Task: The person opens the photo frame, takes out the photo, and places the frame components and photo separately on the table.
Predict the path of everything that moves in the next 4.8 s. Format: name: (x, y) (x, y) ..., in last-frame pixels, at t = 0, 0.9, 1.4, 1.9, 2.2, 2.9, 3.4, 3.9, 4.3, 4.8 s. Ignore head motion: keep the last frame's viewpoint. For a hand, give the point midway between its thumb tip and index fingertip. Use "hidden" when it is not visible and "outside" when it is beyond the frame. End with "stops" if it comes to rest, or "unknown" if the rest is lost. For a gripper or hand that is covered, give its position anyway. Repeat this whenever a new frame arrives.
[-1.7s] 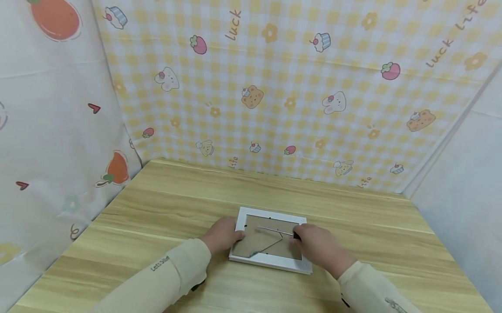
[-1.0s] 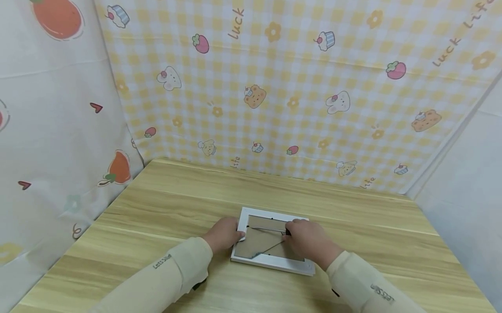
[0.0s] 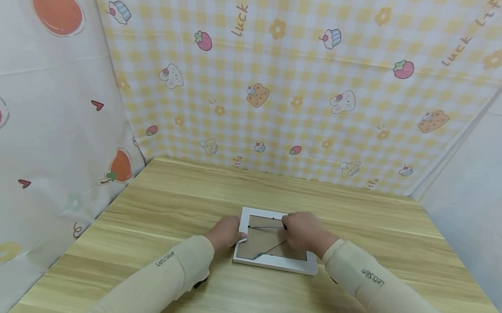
black and yellow screwdriver: (284, 227) (265, 205) (260, 199) (256, 193) (267, 210) (281, 223) (292, 229) (307, 237) (326, 236) (342, 241)
right hand: (284, 233) (260, 211) unknown

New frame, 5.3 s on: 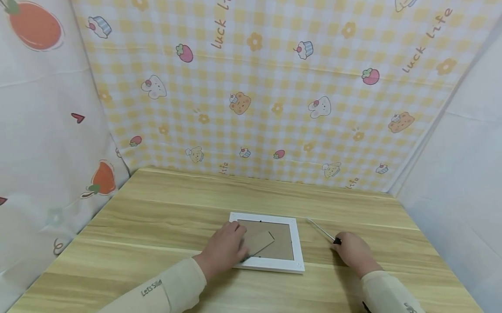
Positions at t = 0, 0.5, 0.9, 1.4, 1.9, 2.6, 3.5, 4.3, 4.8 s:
left hand: (242, 243) (242, 243) (241, 243) (238, 241) (236, 239) (237, 241) (239, 250) (240, 253) (245, 264)
right hand: (333, 250) (338, 252) (339, 253) (338, 252) (340, 251) (296, 246) (274, 269) (277, 268) (280, 266)

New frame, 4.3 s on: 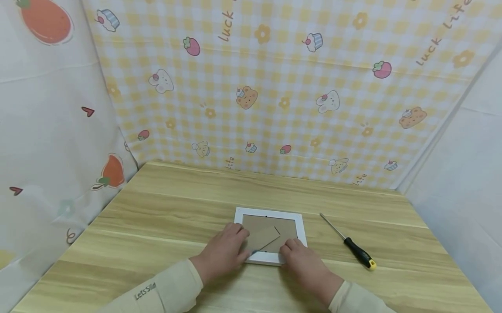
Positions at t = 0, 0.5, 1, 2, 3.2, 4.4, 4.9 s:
white photo frame: (269, 236) (271, 236) (271, 234) (270, 230) (270, 226) (279, 218) (272, 214)
brown backing board with stand: (269, 234) (270, 234) (270, 232) (270, 226) (270, 222) hidden hidden
left hand: (245, 247) (250, 258) (250, 260) (247, 240) (248, 226) (246, 213) (244, 212)
right hand: (281, 262) (285, 260) (287, 256) (285, 246) (284, 234) (314, 213) (317, 217)

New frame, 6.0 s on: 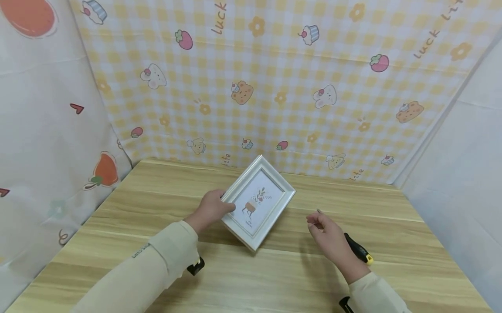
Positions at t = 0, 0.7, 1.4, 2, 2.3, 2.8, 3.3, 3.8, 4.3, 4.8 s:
white photo frame: (257, 203) (257, 219) (255, 227) (256, 228) stops
photo with plant drawing: (256, 203) (257, 217) (256, 223) (257, 225) (256, 226) stops
left hand: (229, 204) (232, 219) (230, 226) (228, 228) (226, 229) (225, 227) (226, 225) (224, 222) (224, 227) (226, 231)
right hand: (306, 223) (300, 225) (287, 233) (277, 244) (276, 245) (276, 246) (277, 243) (279, 240) (280, 236) (283, 234)

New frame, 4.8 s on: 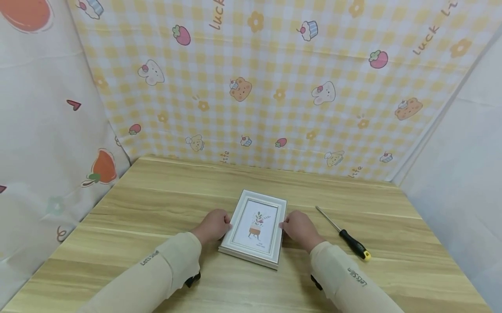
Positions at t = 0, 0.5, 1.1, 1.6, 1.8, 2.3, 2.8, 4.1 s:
left hand: (225, 228) (227, 223) (228, 226) (231, 229) (232, 230) (233, 231) (234, 233) (236, 239)
right hand: (281, 231) (279, 238) (281, 239) (284, 238) (285, 238) (287, 239) (287, 241) (288, 244)

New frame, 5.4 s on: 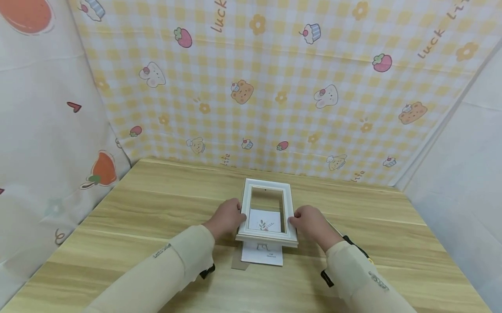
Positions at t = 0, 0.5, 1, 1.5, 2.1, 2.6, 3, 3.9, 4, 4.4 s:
white photo frame: (267, 211) (264, 204) (264, 197) (263, 193) stops
left hand: (238, 217) (236, 209) (237, 202) (238, 197) stops
right hand: (289, 224) (288, 215) (286, 208) (285, 203) (285, 199) stops

